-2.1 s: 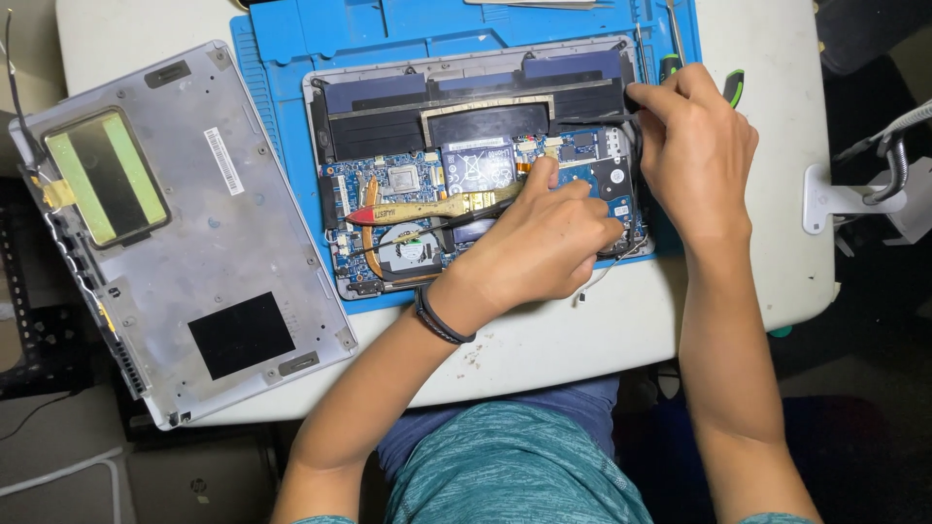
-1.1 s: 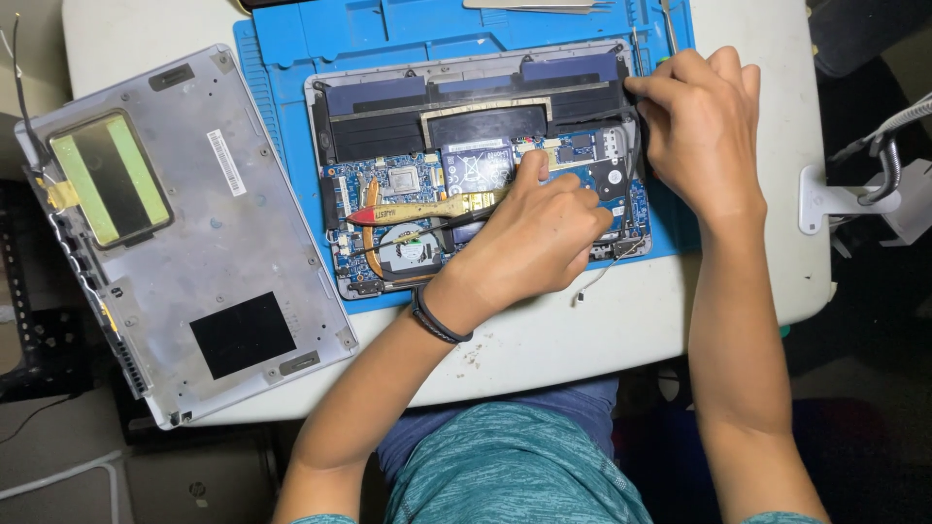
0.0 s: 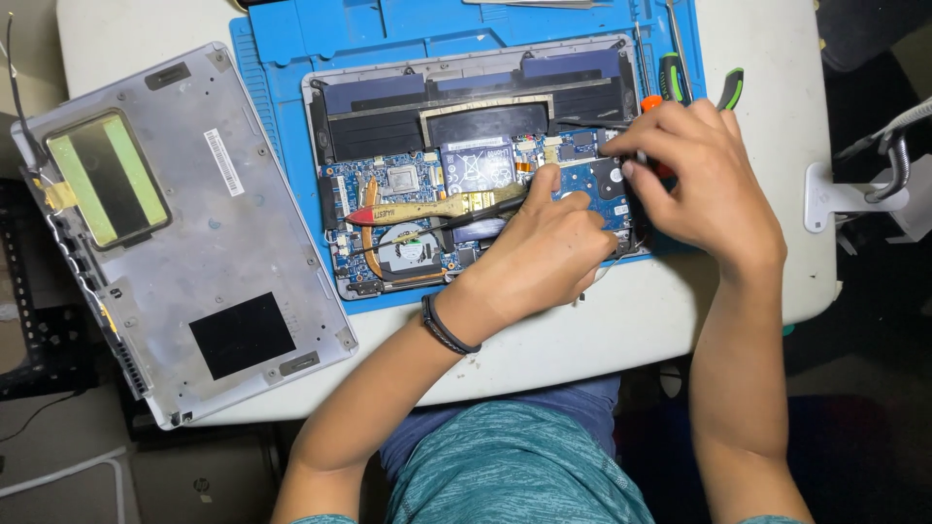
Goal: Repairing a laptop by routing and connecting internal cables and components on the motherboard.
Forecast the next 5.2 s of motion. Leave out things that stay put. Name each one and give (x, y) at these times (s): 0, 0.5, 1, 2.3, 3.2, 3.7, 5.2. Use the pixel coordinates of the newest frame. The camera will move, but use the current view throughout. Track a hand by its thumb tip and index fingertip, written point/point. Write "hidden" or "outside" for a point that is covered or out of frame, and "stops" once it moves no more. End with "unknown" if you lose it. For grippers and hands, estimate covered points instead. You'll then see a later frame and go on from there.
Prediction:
small silver power jack on a wire: hidden hidden (560, 287) (560, 287) (560, 287) (560, 287) (576, 255)
left hand: (588, 254)/(578, 262) (578, 246)/(577, 256) (589, 234)/(605, 181) (585, 228)/(602, 184) (566, 216)/(587, 197) (541, 212)/(570, 205) (556, 236)/(579, 193)
right hand: (634, 162)/(606, 152) (621, 230)/(591, 158) (623, 233)/(608, 167) (626, 132)/(619, 126) (606, 280)/(608, 261) (586, 264)/(608, 277) (591, 254)/(605, 259)

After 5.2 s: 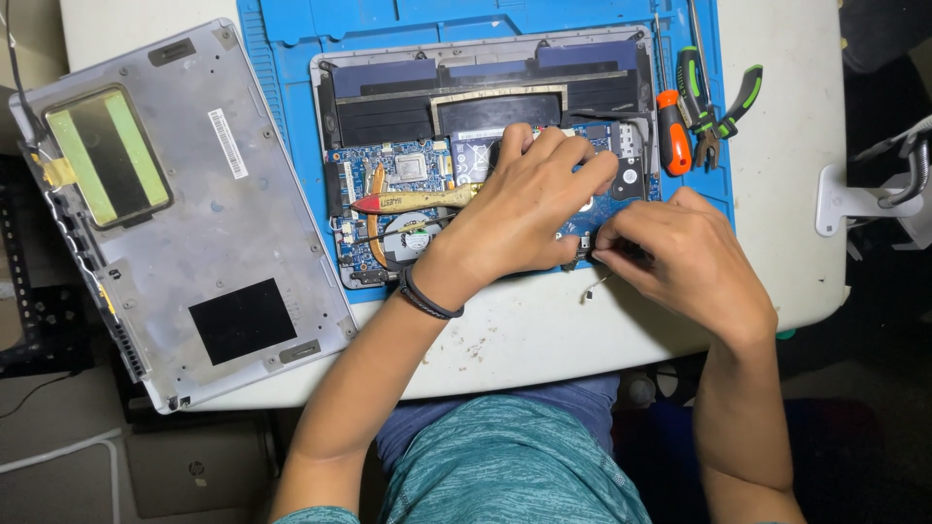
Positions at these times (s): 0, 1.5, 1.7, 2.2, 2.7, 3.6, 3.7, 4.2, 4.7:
left hand: (565, 231)/(592, 187) (572, 251)/(582, 197) (569, 243)/(584, 198) (558, 229)/(579, 201) (552, 231)/(581, 201) (563, 249)/(581, 199) (568, 243)/(580, 199) (579, 243)/(598, 186) (601, 234)/(608, 183)
right hand: (600, 250)/(615, 255) (598, 232)/(638, 256) (588, 235)/(639, 244) (571, 265)/(589, 255) (575, 257)/(591, 266) (582, 268)/(589, 247) (595, 257)/(608, 240) (639, 227)/(624, 213) (657, 219)/(642, 202)

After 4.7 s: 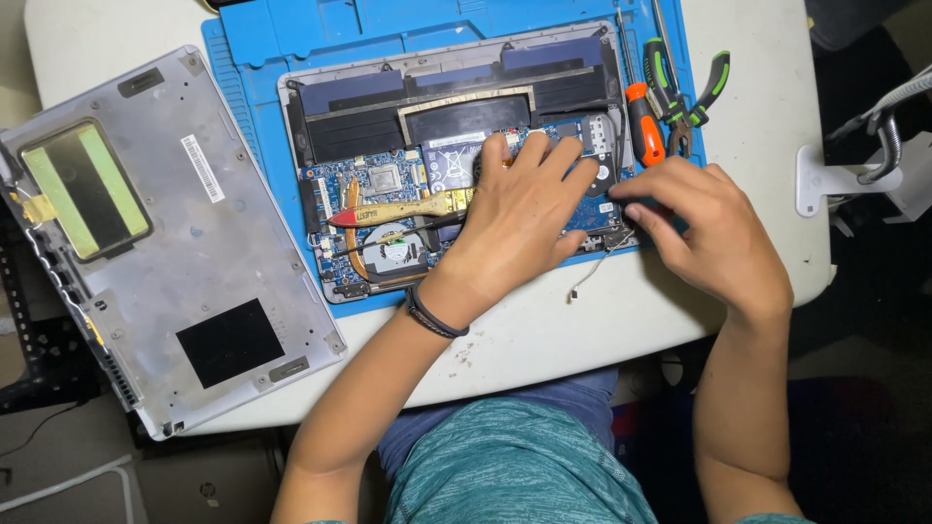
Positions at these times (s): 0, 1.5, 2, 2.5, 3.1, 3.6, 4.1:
thin grey cable with small plug: (577, 288) (577, 288) (577, 288) (569, 281) (569, 235) (565, 228) (560, 230)
left hand: (580, 230)/(581, 179) (512, 171)/(507, 113) (516, 173)/(524, 148) (526, 212)/(535, 166) (531, 230)/(551, 195) (514, 210)/(528, 193) (517, 203)/(531, 183)
right hand: (632, 210)/(616, 195) (570, 127)/(553, 123) (587, 272)/(584, 258) (568, 278)/(578, 282) (578, 237)/(553, 231) (567, 232)/(558, 224) (570, 228)/(553, 220)

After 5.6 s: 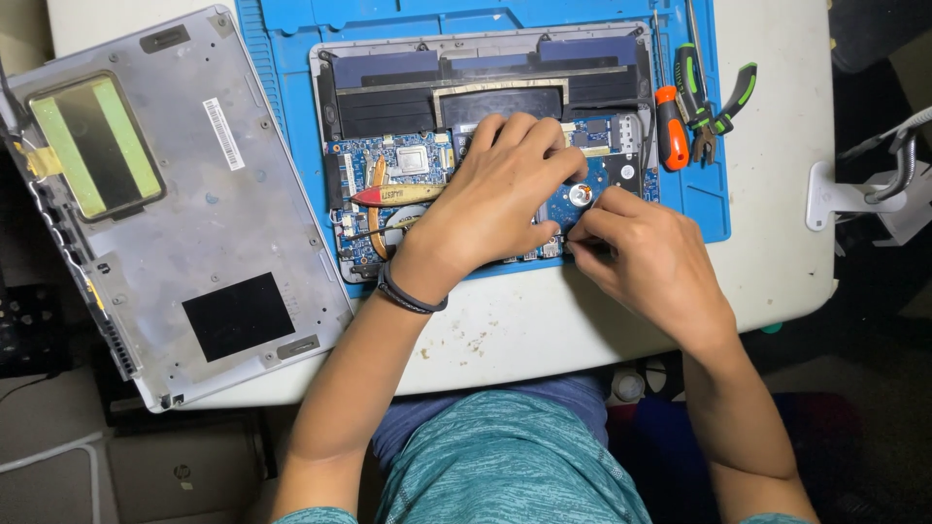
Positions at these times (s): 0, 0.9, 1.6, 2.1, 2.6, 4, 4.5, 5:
left hand: (550, 229)/(573, 176) (544, 229)/(564, 184) (543, 231)/(558, 189) (542, 229)/(557, 192) (542, 230)/(554, 194) (544, 229)/(552, 193) (545, 227)/(560, 180) (542, 223)/(561, 181)
right hand: (577, 248)/(583, 245) (580, 243)/(580, 253) (576, 244)/(573, 240) (580, 247)/(569, 239) (586, 235)/(588, 221) (581, 224)/(582, 190) (581, 225)/(585, 192) (589, 211)/(602, 183)

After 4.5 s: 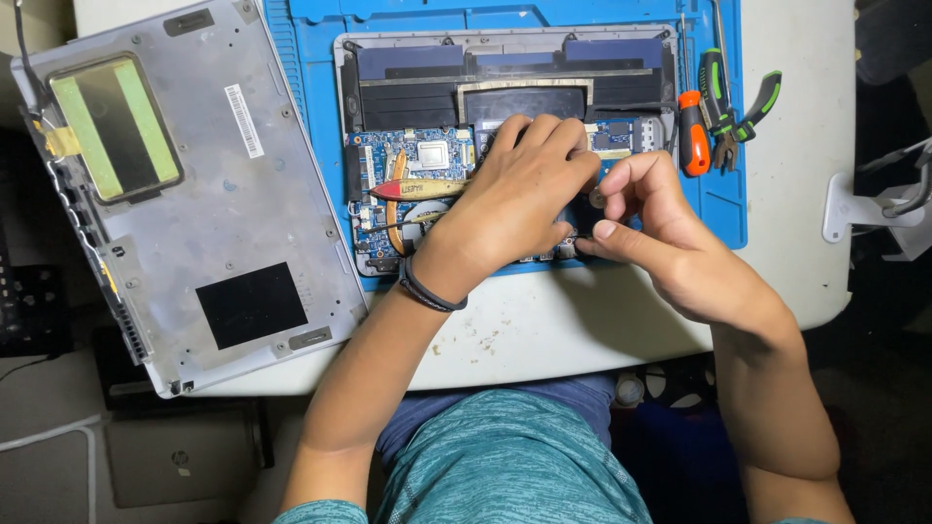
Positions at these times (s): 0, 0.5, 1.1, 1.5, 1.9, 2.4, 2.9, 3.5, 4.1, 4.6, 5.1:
thin grey cable with small plug: (577, 242) (578, 243) (578, 243) (579, 241) (580, 240) (580, 242) (596, 238) (587, 239) (582, 243) (614, 242) (614, 242)
left hand: (561, 228)/(579, 182) (559, 224)/(580, 182) (563, 230)/(579, 184) (560, 224)/(580, 183) (563, 228)/(582, 188) (563, 229)/(581, 187) (564, 232)/(578, 191) (563, 237)/(573, 200) (559, 234)/(572, 198) (570, 237)/(569, 246) (566, 238)/(581, 240)
right hand: (601, 229)/(607, 195) (609, 214)/(624, 187) (609, 223)/(622, 188) (613, 214)/(631, 181) (619, 209)/(644, 177) (617, 215)/(643, 179) (613, 235)/(608, 226) (603, 247)/(606, 243) (600, 259)/(583, 259) (648, 200)/(627, 199) (645, 199)/(625, 200)

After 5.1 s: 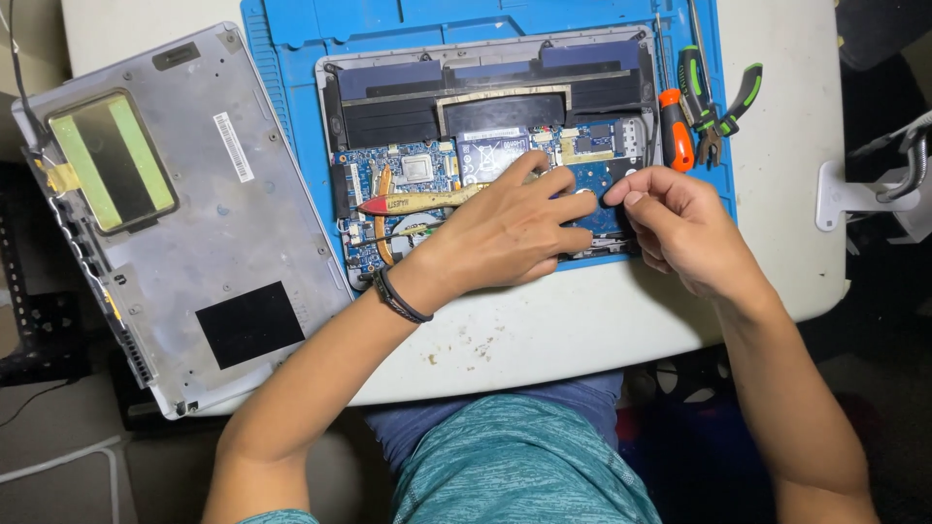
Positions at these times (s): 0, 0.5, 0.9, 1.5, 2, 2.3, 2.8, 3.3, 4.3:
thin grey cable with small plug: (599, 243) (599, 243) (599, 243) (599, 243) (599, 243) (581, 246) (573, 245) (581, 246) (593, 244)
left hand: (553, 242)/(568, 243) (556, 241)/(569, 247) (558, 238)/(566, 245) (559, 246)/(569, 246) (560, 248)/(572, 247) (529, 206)/(579, 206) (430, 205)/(458, 195) (456, 221)/(464, 205) (554, 248)/(549, 246)
right hand: (630, 199)/(611, 201) (631, 202)/(611, 202) (631, 203)/(612, 205) (630, 206)/(609, 210) (629, 209)/(610, 211) (587, 255)/(585, 238) (585, 247)/(588, 240) (592, 245)/(601, 245) (605, 249)/(607, 245)

